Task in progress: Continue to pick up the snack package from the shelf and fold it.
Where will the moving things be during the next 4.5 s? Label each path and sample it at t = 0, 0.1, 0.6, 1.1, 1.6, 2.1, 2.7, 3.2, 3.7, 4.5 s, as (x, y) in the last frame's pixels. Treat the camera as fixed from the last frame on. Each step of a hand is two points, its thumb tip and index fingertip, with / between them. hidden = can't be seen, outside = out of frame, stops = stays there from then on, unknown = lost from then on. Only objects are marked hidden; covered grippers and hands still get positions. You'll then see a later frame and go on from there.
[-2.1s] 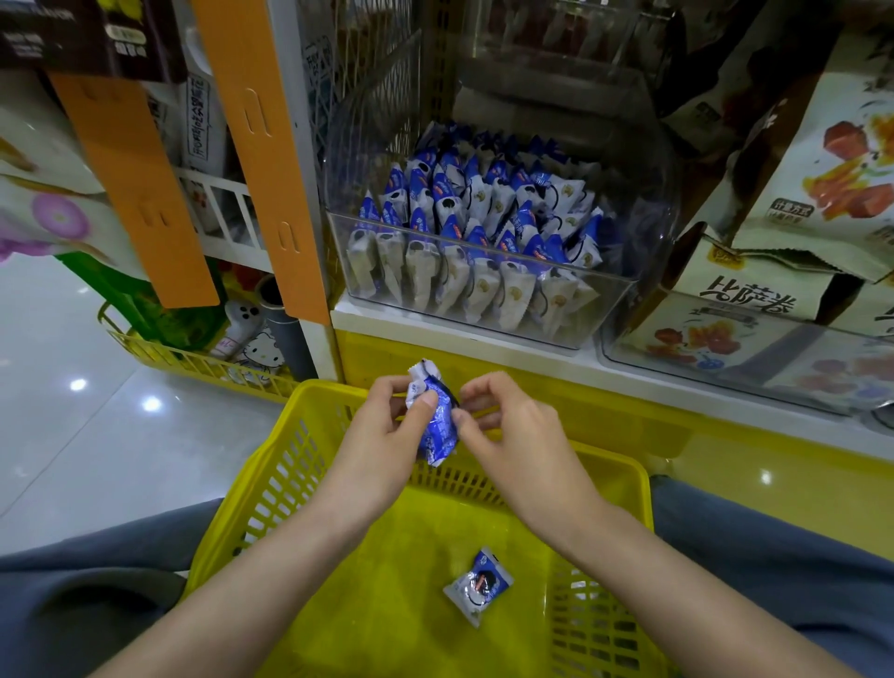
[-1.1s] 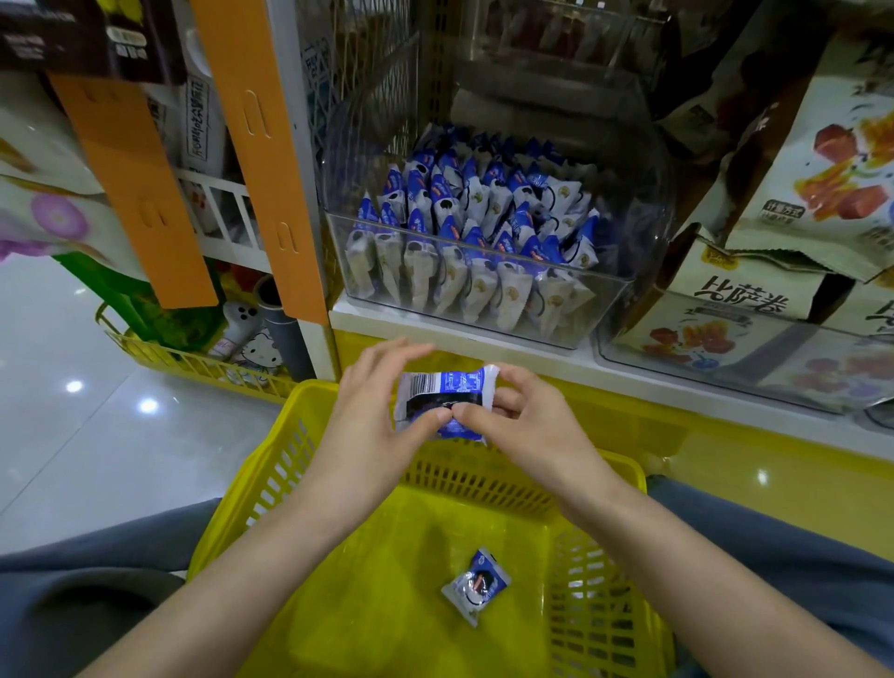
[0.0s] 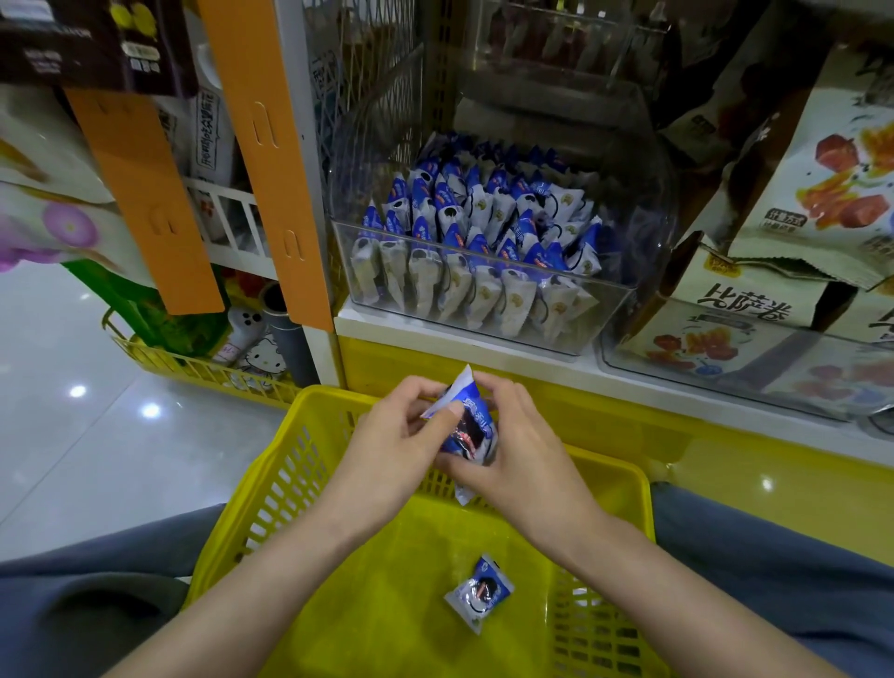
blue and white cookie packet: (467, 424) (455, 423) (442, 417) (439, 371) (389, 297) (391, 284) (401, 309) (409, 260) (490, 131) (474, 216)
blue and white cookie packet: hidden hidden hidden hidden hidden hidden (476, 156) (403, 338) (393, 326) (395, 320)
left hand: (460, 402)/(464, 393) (443, 397)/(452, 397) (424, 365)/(429, 393) (444, 361)/(455, 357) (397, 298)/(392, 273) (394, 278)/(390, 252) (389, 285)/(415, 295) (418, 300)/(446, 283) (400, 288)/(407, 278) (404, 294)/(395, 277)
right hand: (421, 458)/(456, 368) (417, 450)/(444, 380) (451, 400)/(455, 387) (453, 400)/(452, 373) (504, 206)/(498, 178) (510, 225)/(539, 227) (477, 119)/(488, 94) (439, 263)/(435, 246) (492, 106)/(504, 113) (463, 199)/(482, 215)

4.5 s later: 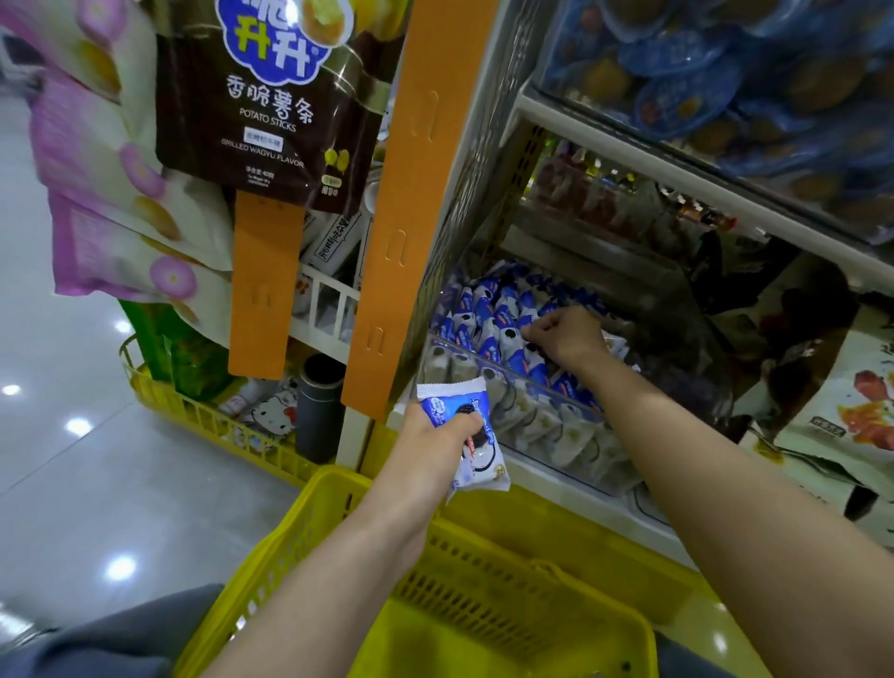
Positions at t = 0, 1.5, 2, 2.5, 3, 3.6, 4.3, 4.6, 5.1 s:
blue and white cookie packet: (465, 435) (525, 553) (511, 523) (524, 592) (524, 495) (533, 508) (521, 541) (513, 556) (533, 510)
left hand: (477, 412)/(473, 394) (531, 523)/(524, 533) (495, 490)/(498, 507) (524, 510)/(521, 539) (486, 460)/(529, 498) (518, 514)/(523, 470) (512, 513)/(514, 520) (511, 506)/(498, 529) (519, 496)/(535, 497)
right hand: (522, 324)/(533, 339) (550, 510)/(550, 527) (507, 553)/(543, 473) (541, 524)/(532, 537) (544, 531)/(539, 526) (543, 504)/(529, 495) (511, 534)/(523, 505) (492, 555)/(515, 515) (502, 546)/(550, 470)

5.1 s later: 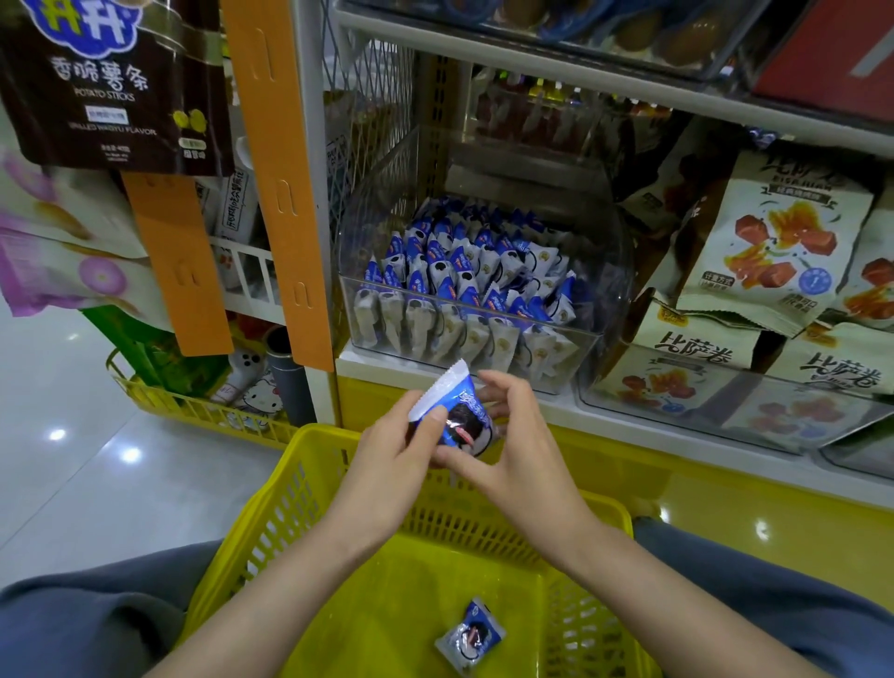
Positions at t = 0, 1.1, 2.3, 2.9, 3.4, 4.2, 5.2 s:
blue and white cookie packet: (455, 412) (511, 261) hidden hidden hidden hidden hidden
blue and white cookie packet: hidden hidden hidden (522, 224) (450, 369) (473, 433) (466, 478)
left hand: (442, 403)/(459, 402) (443, 290)/(441, 296) (440, 284)/(445, 292) (439, 282)/(458, 274) (448, 346)/(450, 334) (489, 400)/(488, 402) (464, 409)/(464, 436)
right hand: (427, 446)/(467, 375) (504, 249)/(522, 238) (522, 282)/(545, 285) (543, 192)/(547, 197) (465, 354)/(471, 336) (490, 379)/(487, 395) (468, 424)/(471, 434)

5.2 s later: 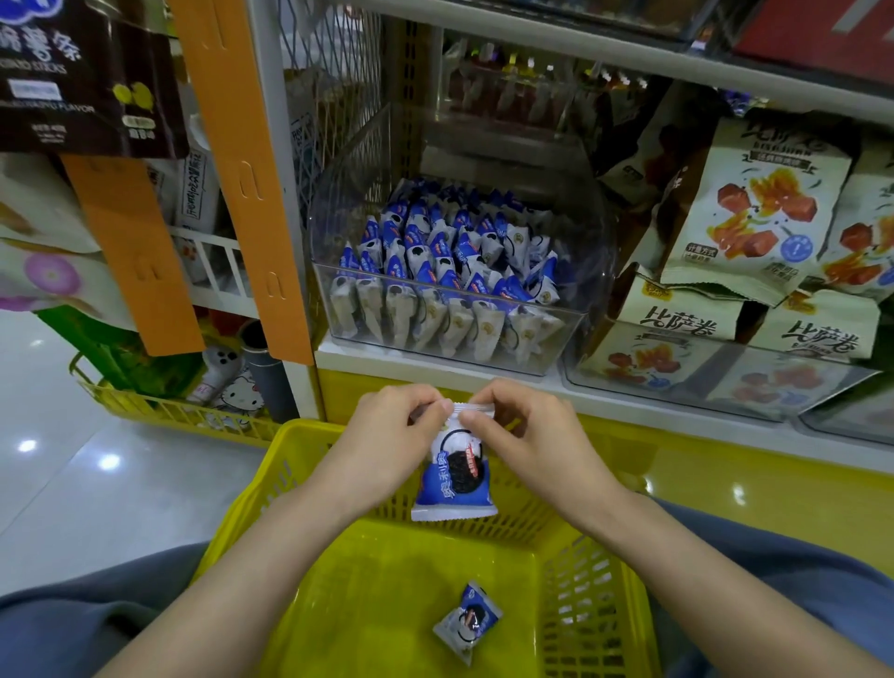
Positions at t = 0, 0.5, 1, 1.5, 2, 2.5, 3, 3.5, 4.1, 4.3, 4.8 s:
blue and white cookie packet: (455, 466) (453, 366) (464, 386) (473, 396) (464, 408) (454, 422) (475, 410) (451, 415) (453, 371) (446, 374) (483, 368)
left hand: (450, 396)/(452, 423) (426, 342)/(461, 375) (452, 377)/(453, 353) (459, 402)/(468, 371) (444, 389)/(453, 367) (447, 388)/(434, 393) (476, 390)/(482, 385) (430, 361)/(449, 378) (403, 350)/(433, 354) (455, 373)/(465, 366) (473, 392)/(473, 374)
right hand: (455, 411)/(459, 421) (475, 391)/(472, 390) (474, 383)/(456, 378) (466, 395)/(469, 378) (453, 410)/(463, 390) (439, 430)/(456, 408) (439, 428)/(485, 385) (441, 402)/(440, 385) (474, 386)/(474, 358) (463, 400)/(473, 376) (491, 351)/(484, 377)

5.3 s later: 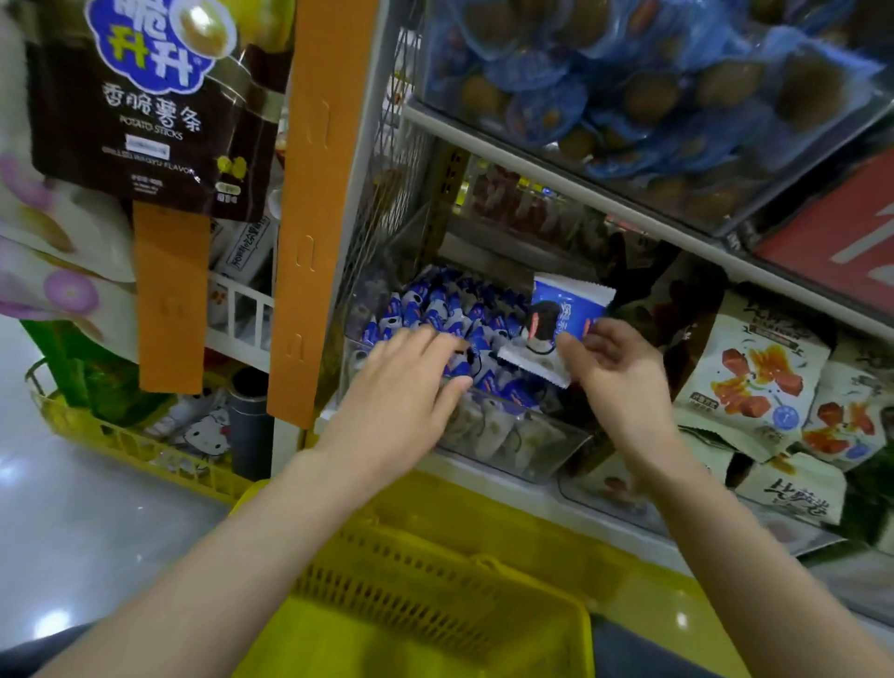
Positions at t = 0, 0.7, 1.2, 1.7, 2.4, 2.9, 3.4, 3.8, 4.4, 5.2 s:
blue and white cookie packet: (555, 328) (500, 347) hidden hidden hidden hidden hidden hidden hidden hidden
blue and white cookie packet: hidden hidden hidden hidden (503, 338) (466, 500) (444, 555) (477, 499) (464, 569) (491, 522)
left hand: (473, 369)/(472, 336) (461, 370)/(445, 379) (417, 370)/(407, 376) (416, 393)/(406, 390) (435, 337)/(444, 315) (469, 498)/(468, 464) (446, 493)/(442, 513) (473, 514)/(462, 503) (458, 501)/(460, 535) (447, 486)/(446, 511)
right hand: (555, 331)/(571, 319) (493, 353)/(502, 350) (524, 337)/(524, 321) (531, 377)/(547, 361) (518, 314)/(515, 293) (493, 455)/(478, 476) (446, 512)/(452, 510) (505, 485)/(507, 489) (470, 507)/(469, 517) (503, 490)/(502, 500)

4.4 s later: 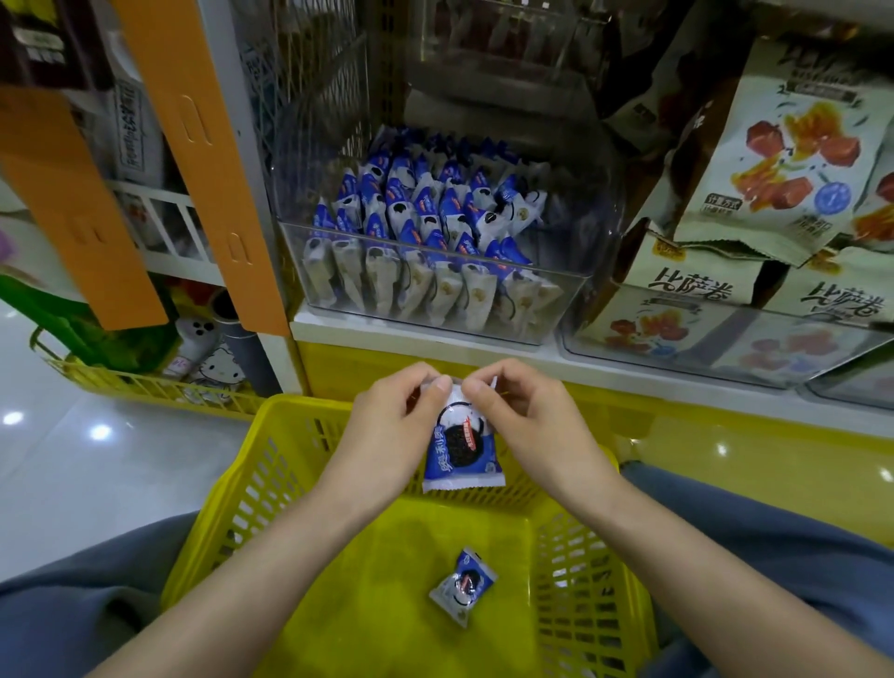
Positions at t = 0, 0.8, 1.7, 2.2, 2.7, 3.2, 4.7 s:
blue and white cookie packet: (461, 438) (479, 388) (470, 363) (471, 382) (454, 406) (455, 411) (483, 354)
left hand: (447, 375)/(452, 407) (434, 364)/(435, 387) (471, 370)/(464, 323) (455, 383)/(472, 357) (446, 372)/(453, 361) (455, 377)/(450, 381) (443, 360)/(441, 340)
right hand: (458, 379)/(457, 388) (487, 354)/(490, 365) (483, 359)/(469, 358) (474, 367)/(475, 354) (445, 387)/(450, 368) (447, 381)/(450, 369) (494, 356)/(504, 353)

